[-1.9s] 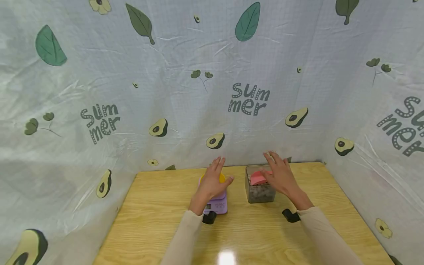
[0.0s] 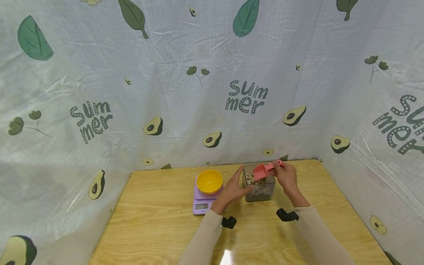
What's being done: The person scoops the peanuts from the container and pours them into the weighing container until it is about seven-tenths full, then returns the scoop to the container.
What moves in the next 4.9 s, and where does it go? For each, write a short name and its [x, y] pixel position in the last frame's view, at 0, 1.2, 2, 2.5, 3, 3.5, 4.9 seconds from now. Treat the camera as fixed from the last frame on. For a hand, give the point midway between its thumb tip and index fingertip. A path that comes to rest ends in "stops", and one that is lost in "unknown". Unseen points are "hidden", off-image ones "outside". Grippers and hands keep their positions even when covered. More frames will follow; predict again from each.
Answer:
pink plastic scoop: [263, 171] [263, 170] [262, 173] [261, 173] [264, 172] [267, 170] [222, 170]
left hand: [246, 176] [249, 174] [250, 175] [250, 174] [250, 174] [248, 174] [203, 183]
right hand: [270, 163] [265, 165] [267, 167] [268, 164] [277, 165] [283, 165] [233, 163]

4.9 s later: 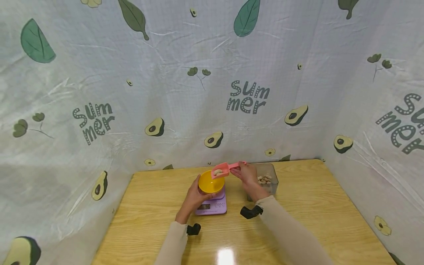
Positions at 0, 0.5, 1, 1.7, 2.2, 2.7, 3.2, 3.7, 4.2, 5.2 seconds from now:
pink plastic scoop: [224, 170] [218, 173] [229, 165] [262, 163] [269, 166] [270, 171] [271, 169] [266, 175] stops
left hand: [205, 183] [203, 184] [201, 177] [231, 169] [249, 172] [252, 175] stops
right hand: [235, 163] [219, 166] [240, 161] [276, 160] [282, 161] [277, 164] [273, 167] [268, 168] stops

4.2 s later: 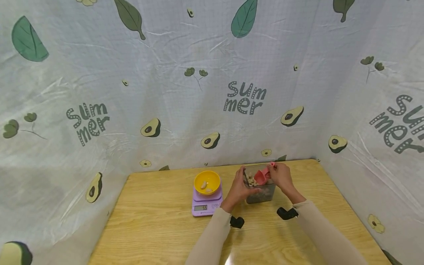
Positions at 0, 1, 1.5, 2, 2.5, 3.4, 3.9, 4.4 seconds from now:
pink plastic scoop: [263, 175] [261, 176] [261, 175] [262, 173] [265, 172] [246, 163] [225, 170] [220, 173]
left hand: [250, 177] [250, 176] [249, 177] [250, 177] [249, 176] [219, 168] [202, 180] [201, 184]
right hand: [265, 168] [263, 168] [268, 166] [273, 165] [280, 166] [260, 158] [237, 164] [225, 165]

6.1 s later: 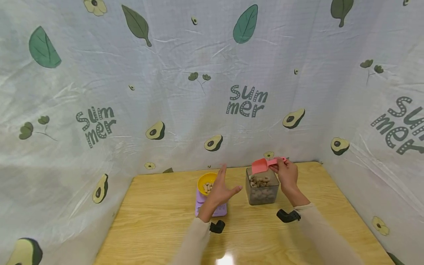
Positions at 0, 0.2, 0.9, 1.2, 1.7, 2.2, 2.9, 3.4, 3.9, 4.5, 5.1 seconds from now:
pink plastic scoop: [263, 165] [267, 167] [267, 174] [264, 169] [267, 173] [265, 175] [266, 177] [265, 179] [264, 177] stops
left hand: [231, 175] [244, 176] [251, 178] stops
right hand: [273, 158] [277, 159] [270, 168] [263, 167] [268, 167] [266, 170] [269, 171] [267, 171] [266, 170] [270, 168] [272, 168]

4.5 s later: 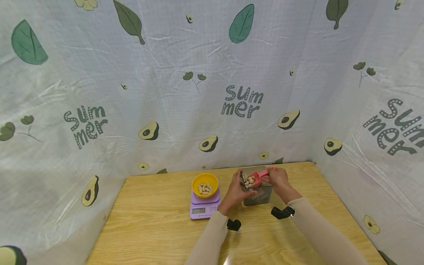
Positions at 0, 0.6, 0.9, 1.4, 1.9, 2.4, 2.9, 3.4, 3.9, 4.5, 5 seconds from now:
pink plastic scoop: [258, 178] [257, 177] [257, 178] [256, 176] [259, 174] [262, 172] [255, 162] [238, 162] [222, 173] [216, 176] [221, 170]
left hand: [245, 179] [246, 180] [245, 179] [245, 179] [245, 179] [245, 178] [233, 171] [205, 174] [201, 184] [199, 187] [197, 185]
right hand: [265, 169] [267, 169] [266, 168] [267, 168] [272, 169] [276, 168] [270, 158] [251, 158] [234, 167] [221, 167] [229, 162]

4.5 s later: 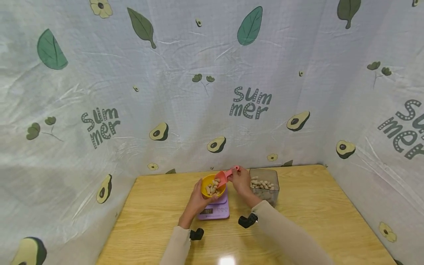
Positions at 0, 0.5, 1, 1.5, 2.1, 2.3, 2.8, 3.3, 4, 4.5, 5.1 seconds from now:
pink plastic scoop: [223, 177] [228, 171] [252, 166] [268, 169] [272, 174] [273, 174] [261, 178] [262, 178] [264, 178] [266, 178] [269, 173]
left hand: [206, 187] [205, 186] [224, 177] [249, 177] [254, 181] stops
right hand: [229, 168] [237, 163] [266, 163] [282, 165] [278, 167] [274, 169] [262, 174] [264, 173] [272, 169] [277, 170] [282, 167]

